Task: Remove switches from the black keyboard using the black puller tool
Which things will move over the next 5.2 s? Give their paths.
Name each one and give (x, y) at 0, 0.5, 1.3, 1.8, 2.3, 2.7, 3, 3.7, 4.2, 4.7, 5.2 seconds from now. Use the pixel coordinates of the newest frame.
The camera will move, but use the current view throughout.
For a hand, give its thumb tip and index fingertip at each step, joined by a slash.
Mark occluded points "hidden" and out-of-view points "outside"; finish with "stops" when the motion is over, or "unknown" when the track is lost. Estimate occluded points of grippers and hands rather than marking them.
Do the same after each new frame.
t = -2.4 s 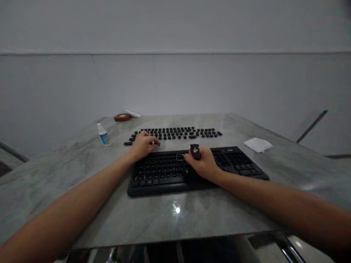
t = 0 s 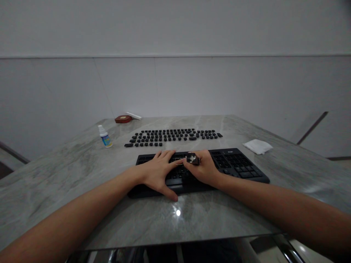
black keyboard: (197, 173) (192, 172) (178, 171) stops
black puller tool: (192, 159) (197, 155) (192, 155) (188, 170) (191, 183) (186, 169) (188, 175) stops
left hand: (175, 203)/(186, 160) (166, 196)/(180, 155) (164, 156)/(163, 136) (165, 155)/(170, 149) (168, 162)/(168, 164) (159, 170)/(158, 170) (159, 174)/(159, 175) (160, 175)/(159, 175) (160, 171)/(163, 172) stops
right hand: (184, 161)/(195, 168) (190, 158)/(202, 165) (187, 159)/(199, 164) (183, 170)/(189, 173) (177, 177)/(177, 175) (180, 173)/(175, 167) (182, 179)/(174, 173) (182, 180)/(174, 173) (180, 180)/(174, 173) stops

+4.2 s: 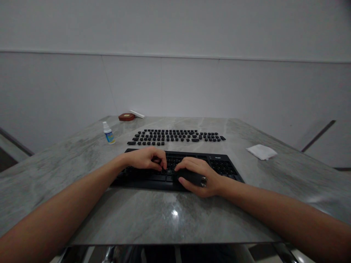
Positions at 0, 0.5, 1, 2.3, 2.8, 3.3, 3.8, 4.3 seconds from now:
black puller tool: (189, 176) (189, 176) (189, 176) (189, 161) (191, 168) (190, 174) (191, 164) (193, 163)
right hand: (182, 181)/(176, 173) (180, 180)/(176, 174) (180, 180)/(175, 173) (178, 168)/(175, 166) (180, 173)/(174, 170) (179, 182)/(169, 173) (177, 173)/(175, 175) (177, 167)/(179, 176)

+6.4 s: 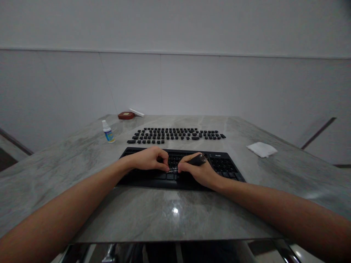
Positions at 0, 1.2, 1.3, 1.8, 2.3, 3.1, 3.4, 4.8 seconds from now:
black puller tool: (194, 161) (195, 159) (195, 159) (188, 164) (187, 162) (189, 161) (190, 162) (176, 151)
left hand: (169, 171)/(165, 170) (169, 171)/(165, 170) (170, 171)/(164, 169) (169, 171)/(163, 170) (169, 171)/(163, 170) (162, 171)/(166, 169) stops
right hand: (180, 167)/(179, 174) (182, 164)/(178, 169) (182, 164)/(178, 169) (175, 171)/(169, 168) (174, 174)/(168, 165) (178, 169)/(174, 168) (177, 170)/(171, 168) (173, 164)/(175, 172)

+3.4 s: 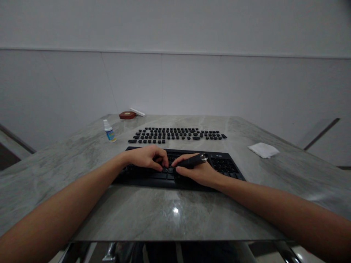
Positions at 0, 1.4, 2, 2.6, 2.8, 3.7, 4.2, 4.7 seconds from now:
black puller tool: (190, 162) (176, 151) (181, 162) (175, 161) (173, 162) (190, 148) stops
black keycap: hidden hidden hidden hidden hidden (172, 157) (174, 162) (171, 150)
left hand: (162, 171)/(166, 169) (162, 171)/(166, 168) (164, 173)/(167, 169) (164, 172)/(168, 177) (163, 172)/(168, 175) (169, 159)/(172, 159) (173, 166)/(173, 162) (170, 152)/(171, 149)
right hand: (178, 169)/(172, 168) (174, 164)/(176, 172) (169, 173)/(178, 175) (170, 174)/(179, 175) (170, 173)/(178, 176) (174, 161)/(188, 163) (177, 160)/(189, 162) (177, 159)/(189, 161)

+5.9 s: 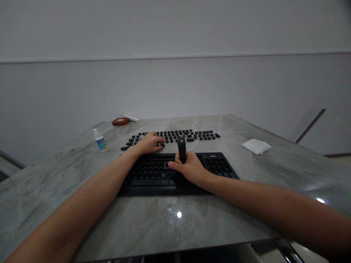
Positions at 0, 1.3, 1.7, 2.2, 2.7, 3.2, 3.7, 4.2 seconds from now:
black puller tool: (182, 150) (182, 151) (182, 151) (182, 151) (178, 161) (170, 188) (168, 197) (178, 169)
left hand: (161, 147)/(164, 144) (157, 147)/(164, 143) (158, 147)/(164, 143) (161, 147)/(165, 142) (163, 150)/(167, 148) (158, 170)/(166, 168) (160, 177)/(162, 180) (162, 171)/(165, 174)
right hand: (169, 164)/(181, 165) (170, 165)/(181, 166) (170, 165)/(181, 166) (170, 165)/(181, 165) (173, 172)/(181, 173) (173, 179)/(173, 183) (172, 182)/(171, 183) (169, 175)/(170, 176)

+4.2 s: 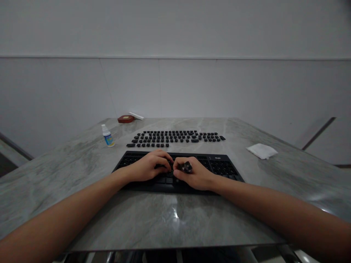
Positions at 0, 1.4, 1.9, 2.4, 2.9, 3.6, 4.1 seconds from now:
black puller tool: (184, 168) (175, 169) (174, 168) (172, 173) (173, 171) (176, 159) (174, 162)
left hand: (168, 169)/(171, 173) (171, 177)/(170, 178) (166, 168)/(170, 171) (169, 175)/(169, 179) (170, 176)/(170, 179) (168, 171)/(172, 177) (169, 171)/(171, 170)
right hand: (176, 174)/(176, 175) (177, 176)/(183, 179) (178, 177)/(184, 179) (177, 177)/(183, 182) (176, 177)/(184, 180) (175, 170)/(180, 174) (176, 172)/(180, 176)

